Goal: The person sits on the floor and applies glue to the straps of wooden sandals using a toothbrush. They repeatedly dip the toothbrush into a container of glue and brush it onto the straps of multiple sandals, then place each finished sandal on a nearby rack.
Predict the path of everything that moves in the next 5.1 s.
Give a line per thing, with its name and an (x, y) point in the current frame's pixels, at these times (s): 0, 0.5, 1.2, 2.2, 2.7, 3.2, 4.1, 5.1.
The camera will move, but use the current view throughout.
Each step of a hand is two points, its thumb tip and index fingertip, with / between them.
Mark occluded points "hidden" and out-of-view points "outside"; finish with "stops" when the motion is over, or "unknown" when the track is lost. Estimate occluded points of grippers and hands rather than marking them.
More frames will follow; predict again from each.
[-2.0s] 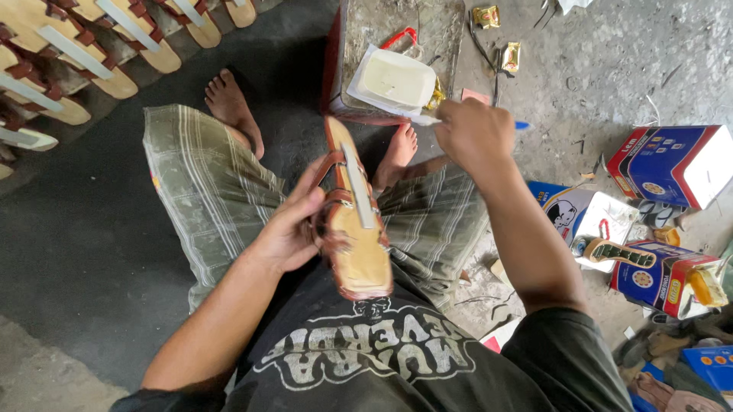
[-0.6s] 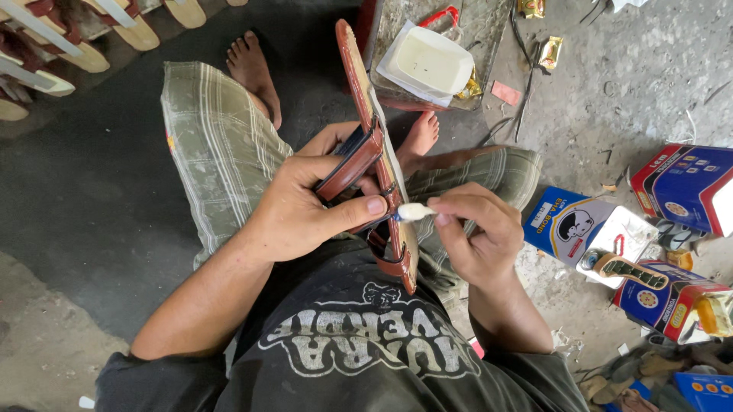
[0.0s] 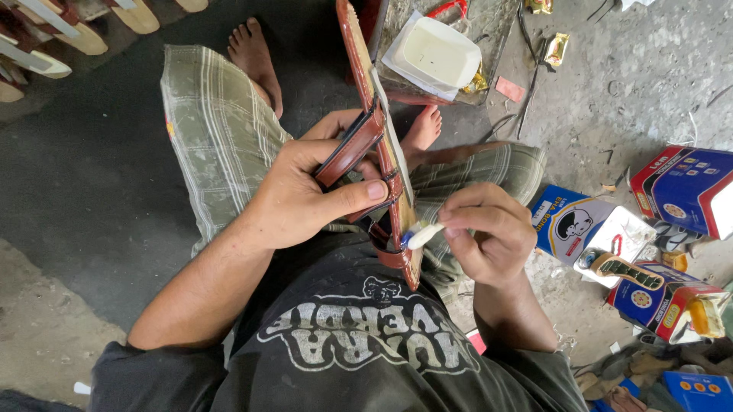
white and blue toothbrush: (438, 229) (441, 241) (397, 234) hidden hidden hidden (479, 39) (430, 144)
wooden sandal with brown straps: (378, 154) (380, 154) (312, 239) hidden hidden hidden hidden hidden
wooden sandal with brown straps: hidden hidden hidden hidden hidden hidden (361, 122) (395, 84)
left hand: (380, 190)/(385, 142) (377, 179)/(372, 187) (326, 166)/(388, 148) outside outside outside (372, 154)/(330, 68) (389, 156)/(393, 138)
right hand: (444, 221)/(448, 216) (449, 231)/(454, 225) (402, 215)/(413, 209) unknown

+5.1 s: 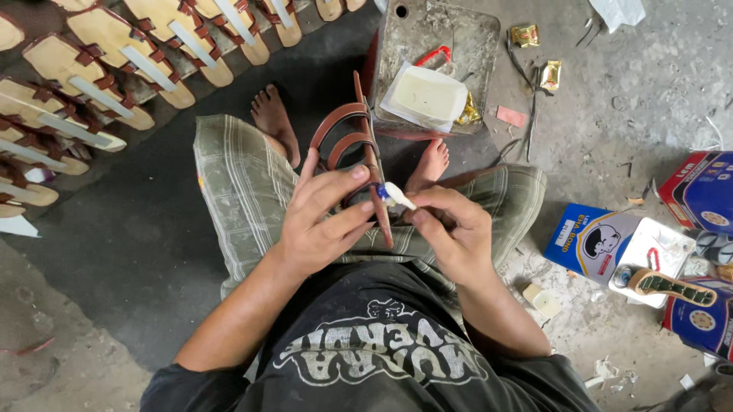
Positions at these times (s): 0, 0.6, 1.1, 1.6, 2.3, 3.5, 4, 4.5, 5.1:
white and blue toothbrush: (408, 204) (414, 223) (413, 218) (420, 218) (422, 231) (425, 213) (433, 220) (427, 234) (426, 195)
wooden sandal with brown straps: (366, 158) (363, 160) (369, 164) (389, 213) (388, 218) (381, 249) (378, 251) (380, 249) (384, 260)
left hand: (372, 217)/(366, 205) (373, 217)/(366, 207) (374, 228)/(375, 218) (387, 259)/(375, 204) (396, 278)/(374, 178) (370, 228)/(375, 164) (373, 227)/(377, 160) (365, 224)/(369, 160) (361, 224)/(374, 166)
right hand: (419, 213)/(415, 200) (421, 223)/(419, 213) (422, 223)/(423, 211) (426, 219)/(428, 210) (429, 229)/(435, 219) (435, 216)/(438, 209) (448, 218)/(449, 213) (436, 227)/(441, 222) (439, 196)/(436, 191)

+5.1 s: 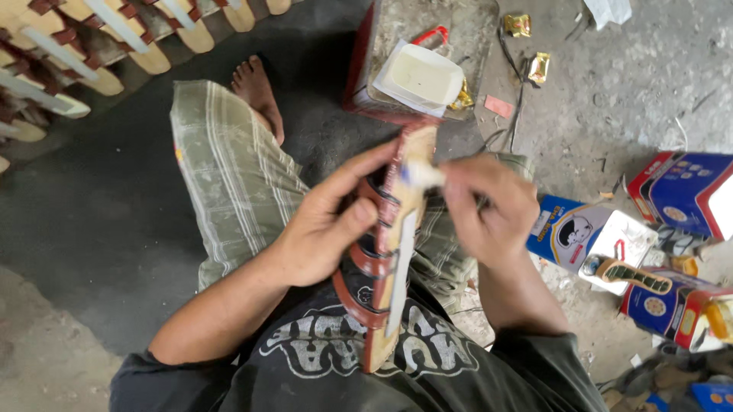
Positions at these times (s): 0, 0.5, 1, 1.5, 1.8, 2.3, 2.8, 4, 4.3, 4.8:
white and blue toothbrush: (435, 177) (468, 104) (459, 111) (423, 191) (425, 215) (434, 200) (460, 216) (427, 198) (435, 194) (431, 217)
wooden sandal with brown straps: (389, 243) (353, 193) (354, 187) (390, 207) (382, 204) (391, 205) (375, 109) (379, 136) (384, 139) (369, 134)
left hand: (370, 203)/(383, 142) (300, 144)/(358, 145) (332, 162)/(321, 115) (380, 199)/(364, 120) (374, 194)/(353, 116) (381, 200)/(359, 121) (312, 157)/(316, 140) (374, 209)/(385, 209) (381, 210)/(391, 207) (373, 195)/(384, 189)
right hand: (448, 179)/(447, 174) (466, 113)/(465, 103) (465, 105)/(467, 101) (433, 193)/(432, 185) (434, 209)/(434, 201) (444, 203)/(446, 195) (424, 225)/(418, 194) (436, 196)/(440, 188) (444, 195)/(447, 187) (437, 214)/(444, 208)

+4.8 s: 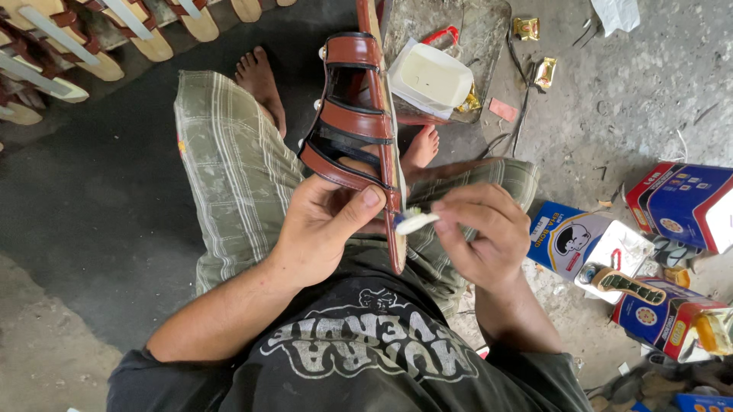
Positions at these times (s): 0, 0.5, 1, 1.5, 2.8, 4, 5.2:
white and blue toothbrush: (432, 217) (444, 219) (448, 219) (436, 243) (469, 107) (431, 207) (469, 148)
wooden sandal with brown straps: (371, 132) (390, 138) (382, 139) (379, 113) (368, 133) (405, 171) (417, 208)
left hand: (374, 194)/(385, 188) (386, 211)/(397, 205) (382, 195)/(397, 189) (369, 150)/(393, 140) (368, 161)/(354, 133) (398, 197)/(397, 152) (415, 201)/(420, 152)
right hand: (438, 214)/(446, 208) (455, 215)/(458, 207) (448, 218)/(457, 210) (411, 225)/(438, 212) (470, 109)/(468, 102) (439, 210)/(445, 200) (478, 155)/(486, 147)

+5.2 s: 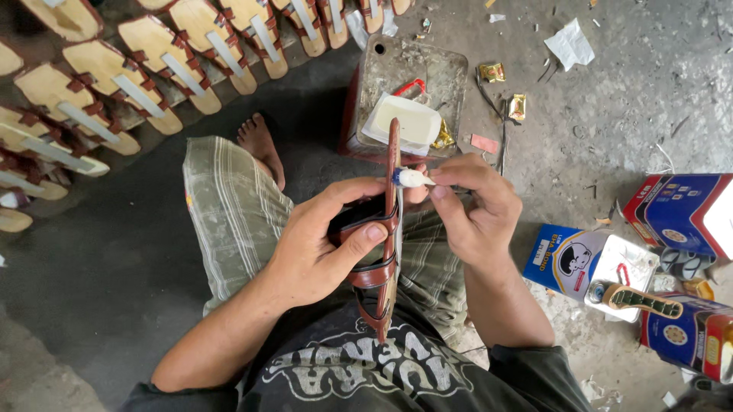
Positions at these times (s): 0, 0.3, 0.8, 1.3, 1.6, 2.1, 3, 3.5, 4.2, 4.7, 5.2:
white and blue toothbrush: (427, 180) (425, 194) (425, 194) (419, 213) (420, 214) (415, 219) (409, 237) (428, 125) (412, 227) (411, 238) (416, 243)
wooden sandal with brown straps: (384, 235) (376, 239) (374, 243) (369, 243) (375, 242) (372, 215) (352, 217) (357, 228) (366, 203) stops
left hand: (381, 229)/(381, 187) (375, 223)/(377, 180) (370, 220)/(376, 178) (363, 215)/(367, 172) (361, 213)/(368, 206) (359, 206)/(364, 197) (318, 182)/(338, 174) (318, 212)/(361, 189) (371, 252)/(348, 168) (369, 246)/(346, 162) (368, 243)/(344, 159)
right hand: (437, 185)/(440, 177) (434, 195)/(439, 191) (436, 194)/(440, 191) (430, 210)/(435, 208) (433, 211)/(436, 209) (426, 214)/(433, 211) (426, 225)/(426, 220) (434, 124)/(433, 122) (421, 232)/(422, 226) (421, 235)/(424, 231) (423, 241)/(426, 235)

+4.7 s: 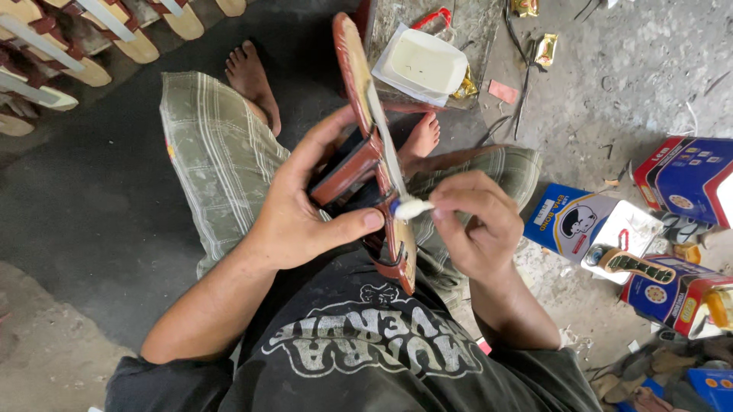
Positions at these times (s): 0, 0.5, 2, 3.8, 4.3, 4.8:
white and blue toothbrush: (427, 206) (432, 212) (472, 138) (537, 87) (534, 93) (530, 85)
wooden sandal with brown straps: (376, 162) (376, 163) (363, 131) hidden hidden hidden
left hand: (381, 218)/(360, 111) (381, 215)/(357, 107) (381, 198)/(361, 110) unknown
right hand: (439, 204)/(443, 200) (440, 211)/(445, 205) (480, 160)/(449, 129) (509, 74)/(523, 78) (512, 76)/(521, 82) (489, 78)/(505, 84)

